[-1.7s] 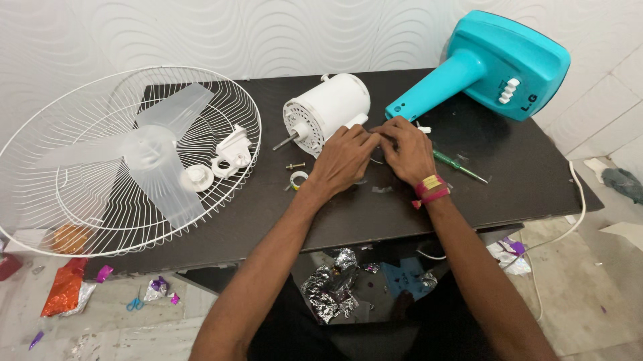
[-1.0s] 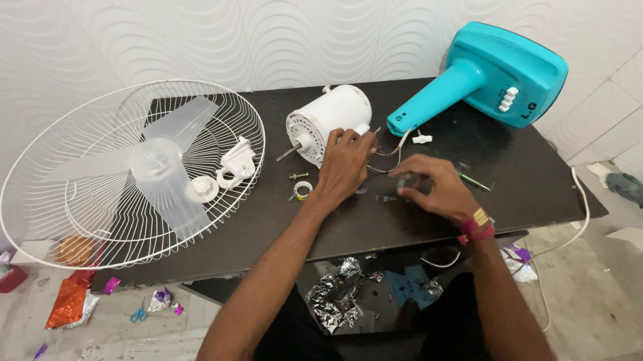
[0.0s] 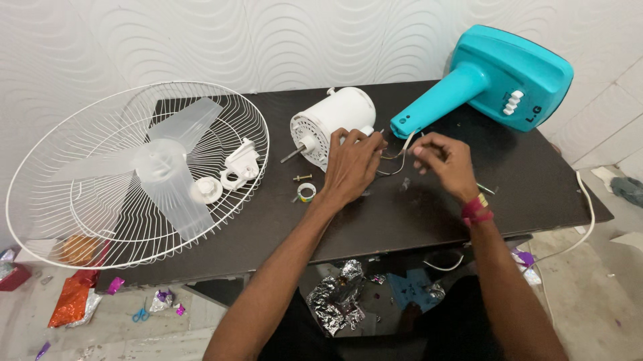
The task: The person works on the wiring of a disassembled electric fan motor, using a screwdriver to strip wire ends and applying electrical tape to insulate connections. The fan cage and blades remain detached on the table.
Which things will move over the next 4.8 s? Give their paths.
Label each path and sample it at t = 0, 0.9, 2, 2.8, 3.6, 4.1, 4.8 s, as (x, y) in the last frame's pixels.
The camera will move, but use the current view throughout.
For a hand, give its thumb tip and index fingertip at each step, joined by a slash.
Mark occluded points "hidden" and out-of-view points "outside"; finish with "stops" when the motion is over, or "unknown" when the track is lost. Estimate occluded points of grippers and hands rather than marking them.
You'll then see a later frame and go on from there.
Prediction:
thin fan motor wires: (391, 157) (386, 157) (386, 158) (384, 158) (376, 158) (382, 156) (377, 156)
small piece of clear tape: (410, 151) (386, 150) (379, 150) (381, 148) (371, 147) (383, 143) (376, 143)
left hand: (382, 151)/(382, 146) (381, 152)/(379, 146) (385, 155)/(378, 144) (374, 147)/(377, 143) (363, 147)/(374, 139) (372, 143)/(371, 124) (372, 141)/(372, 124)
right hand: (416, 149)/(411, 148) (399, 147)/(389, 149) (411, 147)/(384, 145) (403, 142)/(386, 146) (398, 146)/(378, 144) (394, 140)/(387, 140) (383, 144)/(376, 142)

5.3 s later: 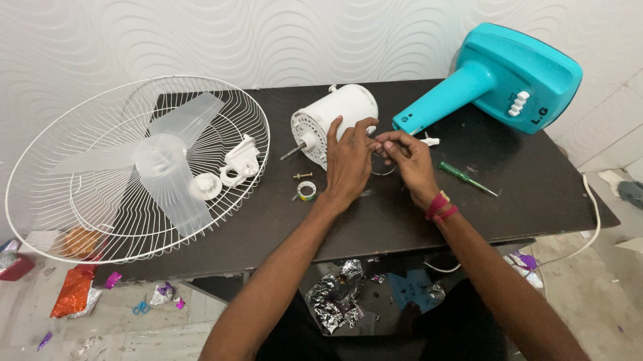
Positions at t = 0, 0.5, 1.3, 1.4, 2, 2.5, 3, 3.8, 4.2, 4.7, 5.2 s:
left hand: (375, 141)/(376, 120) (377, 140)/(373, 129) (375, 140)/(377, 136) (372, 141)/(375, 136) (375, 139)/(371, 137) (375, 141)/(374, 137) (374, 142)/(375, 132) (376, 147)/(374, 141) (373, 141)/(372, 136) (373, 141)/(373, 126) (373, 140)/(370, 137)
right hand: (386, 143)/(378, 139) (404, 137)/(398, 129) (389, 146)/(383, 137) (389, 146)/(383, 137) (387, 148)/(381, 139) (390, 142)/(386, 137) (395, 141)/(392, 135) (393, 142)/(384, 139) (395, 140)/(386, 137) (387, 145)/(379, 139) (396, 138)/(379, 140)

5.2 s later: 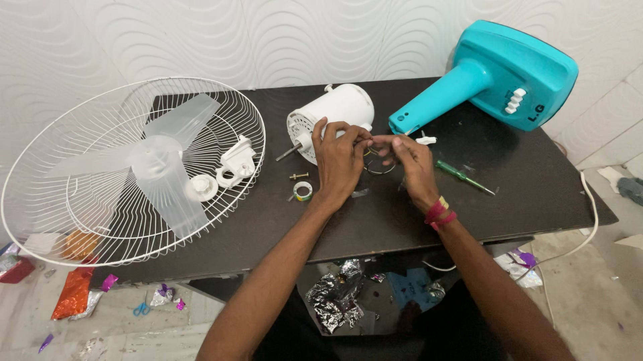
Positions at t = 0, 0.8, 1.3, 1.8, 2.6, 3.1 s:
right hand: (394, 138)/(377, 140) (376, 144)/(378, 141) (381, 141)/(380, 143) (383, 145)/(379, 145) (378, 145)/(380, 144) (384, 144)/(381, 152)

